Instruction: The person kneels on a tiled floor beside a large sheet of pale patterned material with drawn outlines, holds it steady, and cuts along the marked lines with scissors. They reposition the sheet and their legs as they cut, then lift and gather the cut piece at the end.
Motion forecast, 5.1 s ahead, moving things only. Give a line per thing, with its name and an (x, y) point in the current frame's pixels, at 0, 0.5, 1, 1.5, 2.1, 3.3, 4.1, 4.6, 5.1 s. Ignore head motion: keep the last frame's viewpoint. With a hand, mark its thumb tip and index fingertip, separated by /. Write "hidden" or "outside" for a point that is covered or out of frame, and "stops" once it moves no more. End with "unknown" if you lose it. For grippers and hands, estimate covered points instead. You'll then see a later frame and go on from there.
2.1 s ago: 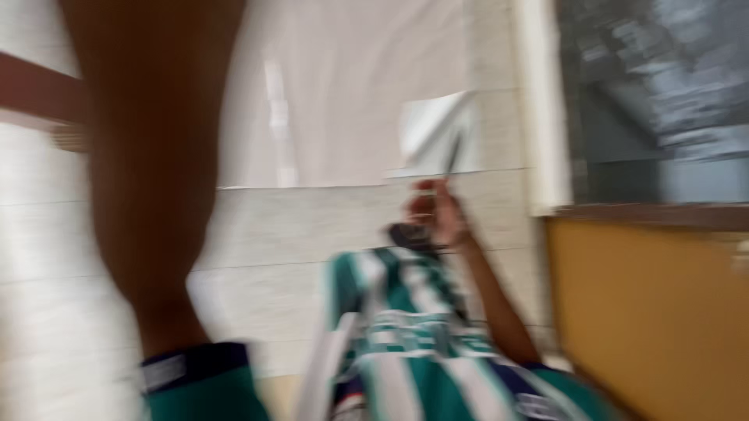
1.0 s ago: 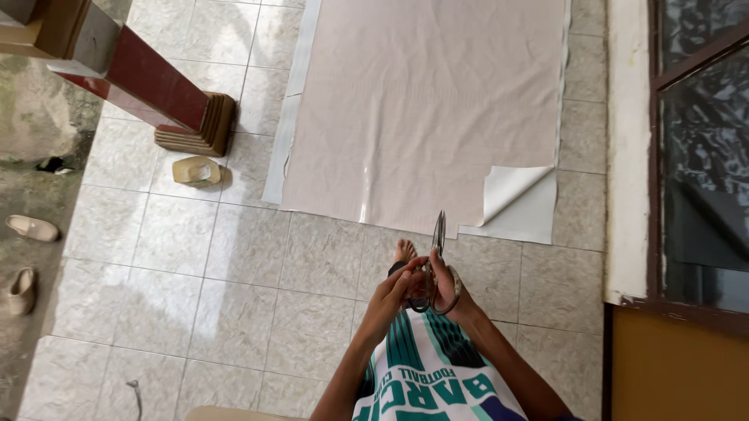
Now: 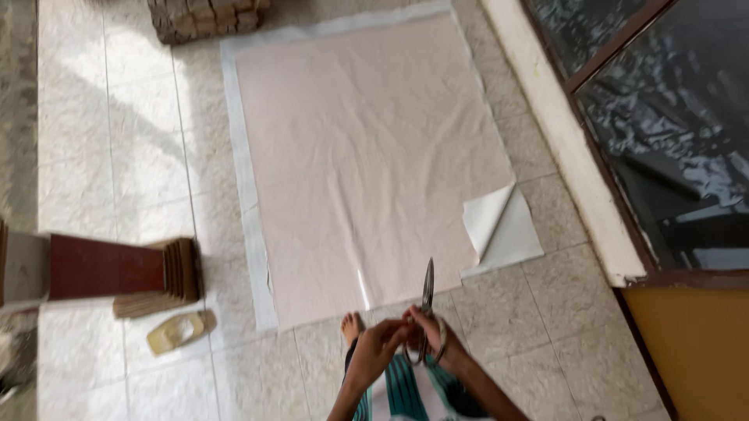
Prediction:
large metal scissors: (426, 309) (420, 309) (423, 313) (404, 291) (386, 329) (459, 358) (544, 352) (592, 296) (594, 235)
left hand: (405, 329)/(407, 323) (373, 318)/(370, 312) (376, 332)/(373, 329) (340, 321)/(332, 321) (356, 371)/(354, 372) (413, 394)/(408, 392) outside (507, 404)/(499, 403) (557, 304)/(541, 304)
right hand: (415, 306)/(406, 319) (401, 309)/(399, 316) (408, 315)/(409, 322) (386, 287)/(390, 290) (369, 332)/(373, 336) (439, 361)/(449, 367) (526, 352)/(538, 362) (573, 291)/(579, 302) (578, 239)/(579, 234)

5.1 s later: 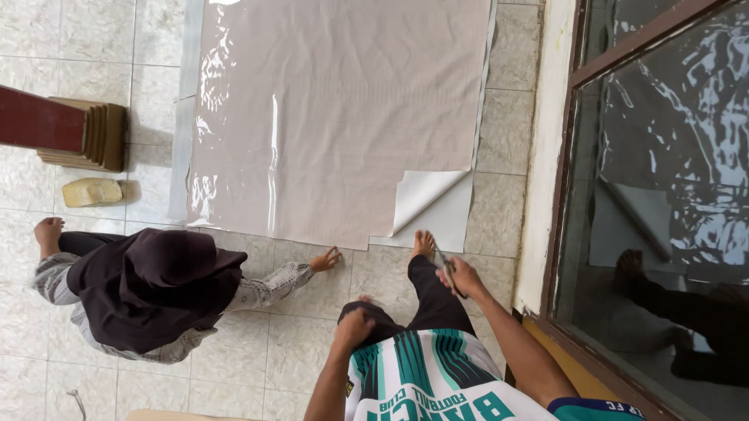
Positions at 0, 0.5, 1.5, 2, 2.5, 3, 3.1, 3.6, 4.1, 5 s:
large metal scissors: (448, 269) (458, 263) (470, 219) (486, 178) (477, 102) (458, 94) (458, 90) (498, 60) (509, 38) (467, 71)
left hand: (378, 315)/(369, 307) (398, 286)/(394, 290) (395, 233)/(389, 239) (425, 238)/(408, 242) (413, 159)/(408, 154) (418, 133)/(410, 129) (422, 135)/(412, 126) (463, 140)/(441, 134) (474, 133)/(457, 128) (463, 119)/(457, 117)
right hand: (427, 266)/(438, 260) (453, 266)/(462, 257) (456, 219)/(474, 219) (475, 178)/(487, 189) (465, 99)/(471, 109) (446, 89)/(455, 104) (447, 86)/(456, 100) (482, 52)/(493, 70) (498, 38)/(498, 43) (458, 76)/(469, 79)

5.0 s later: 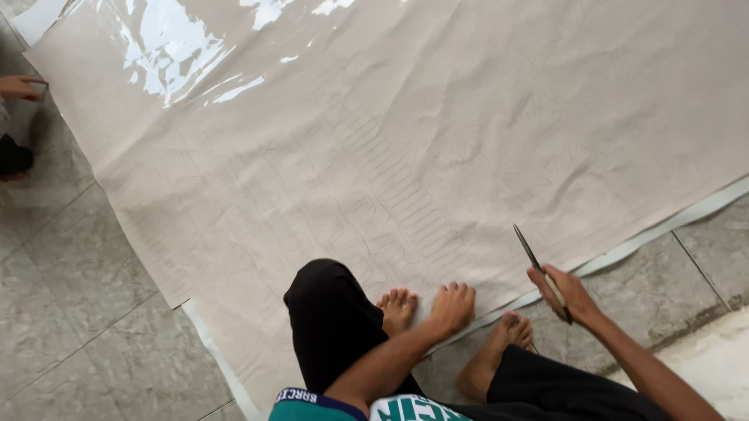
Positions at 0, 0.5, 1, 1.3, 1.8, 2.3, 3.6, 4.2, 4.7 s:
large metal scissors: (542, 271) (547, 330) (540, 340) (543, 345) (522, 329) (524, 327) (516, 308) (502, 292) (491, 275)
pale pink patterned sheet: (392, 99) (392, 99) (407, 181) (408, 187) (398, 187) (403, 186) (405, 174) (404, 174) (404, 160)
left hand: (471, 302)/(470, 291) (491, 314)/(488, 303) (496, 316)/(492, 316) (498, 317)/(493, 317) (500, 315)/(494, 313) (500, 318)/(501, 314) (506, 315)/(499, 315) (504, 321)/(497, 317) (502, 323)/(495, 322)
right hand: (520, 266)/(533, 280) (541, 341)/(542, 336) (543, 374)/(535, 350) (540, 366)/(541, 355) (518, 336)/(518, 347) (519, 333)/(520, 345) (510, 311)/(520, 323) (496, 293)/(509, 310) (483, 275)/(499, 293)

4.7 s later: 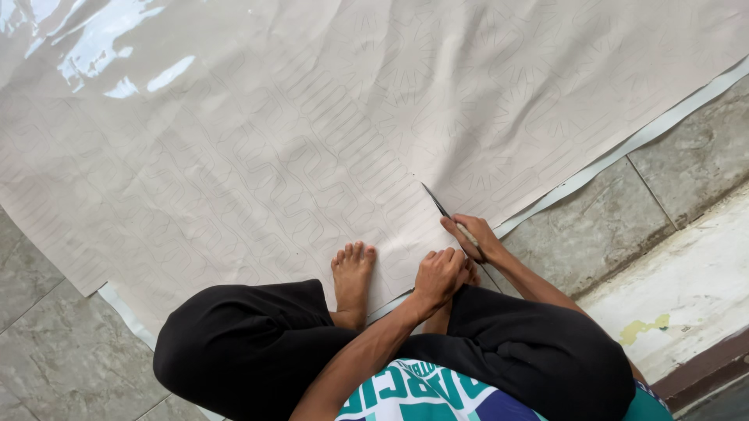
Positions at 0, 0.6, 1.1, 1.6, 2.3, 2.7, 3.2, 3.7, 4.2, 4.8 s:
large metal scissors: (451, 219) (433, 191) (420, 177) (413, 172) (389, 140) (374, 121) (358, 105) (361, 106) (369, 103) (352, 108)
pale pink patterned sheet: (351, 99) (348, 79) (339, 56) (340, 55) (323, 50) (306, 34) (300, 23) (301, 31) (301, 18) (294, 27)
left hand: (464, 268)/(457, 267) (464, 268)/(458, 264) (455, 265)/(452, 253) (418, 191)/(402, 194) (412, 197)/(407, 200) (412, 200)/(405, 204) (385, 210)/(369, 213) (372, 124)/(364, 143) (371, 119)/(353, 128) (356, 133)/(346, 141)
right hand: (442, 219)/(460, 238) (426, 191)/(443, 213) (404, 171)/(426, 193) (395, 166)/(415, 189) (373, 132)/(394, 162) (355, 110)/(379, 141) (328, 90)/(359, 122) (343, 93)/(362, 127) (356, 94)/(374, 125) (344, 103)/(354, 122)

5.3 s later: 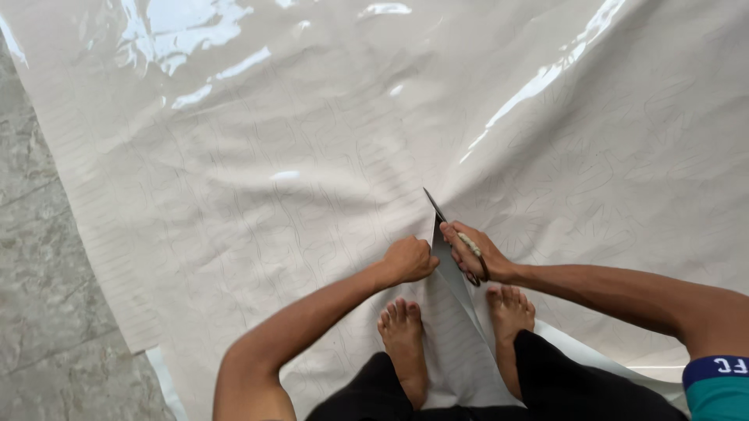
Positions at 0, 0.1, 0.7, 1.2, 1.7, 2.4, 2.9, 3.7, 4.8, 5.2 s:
large metal scissors: (449, 229) (447, 232) (436, 213) (433, 196) (426, 179) (412, 139) (406, 122) (396, 112) (379, 63) (370, 35)
pale pink patterned sheet: (398, 146) (398, 145) (408, 126) (397, 138) (398, 135) (412, 94) (416, 80) (398, 77) (389, 71) (394, 63)
left hand: (434, 258)/(419, 261) (435, 248)/(420, 253) (420, 195)/(403, 177) (419, 207)/(398, 170) (409, 211)/(401, 177) (401, 157)/(387, 154) (395, 165)/(379, 151) (397, 135)/(373, 117) (396, 146)/(391, 148) (395, 145)/(389, 149)
right hand: (445, 224)/(445, 244) (444, 223)/(444, 245) (432, 204)/(430, 221) (429, 190)/(429, 212) (420, 173)/(421, 197) (401, 123)/(403, 153) (389, 99)/(394, 136) (388, 99)/(393, 128) (368, 51)/(376, 82) (359, 21)/(365, 55)

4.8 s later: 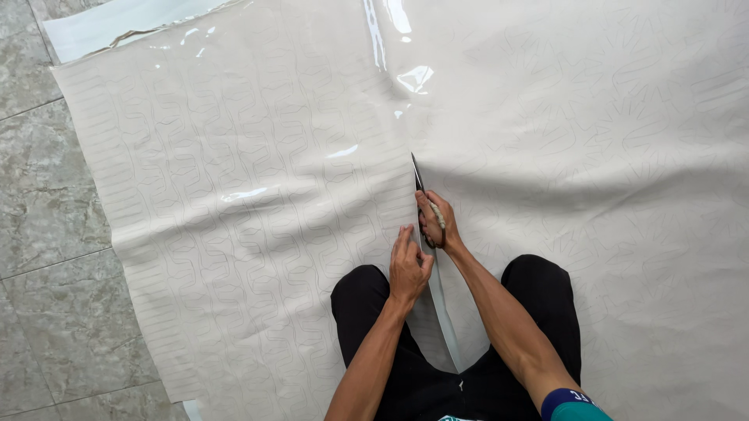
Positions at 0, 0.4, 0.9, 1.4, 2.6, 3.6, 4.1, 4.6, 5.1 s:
large metal scissors: (424, 196) (418, 171) (415, 156) (406, 130) (391, 86) (388, 48) (381, 30) outside (387, 120)
pale pink patterned sheet: (427, 187) (433, 182) (427, 175) (427, 167) (435, 134) (423, 131) (422, 126) (419, 121) (435, 117)
left hand: (426, 256)/(421, 258) (426, 258)/(420, 261) (399, 147)/(385, 126) (399, 136)/(383, 113) (393, 162)/(372, 135) (389, 140)/(384, 137) (387, 138)/(383, 138) (387, 137)/(382, 137) (397, 154)/(382, 128)
right hand: (416, 188)/(418, 209) (411, 162)/(411, 183) (406, 145)/(408, 166) (400, 119)/(396, 141) (383, 76)/(387, 104) (382, 40)/(383, 68) (374, 19)/(377, 49) outside/(375, 19) (385, 122)/(392, 111)

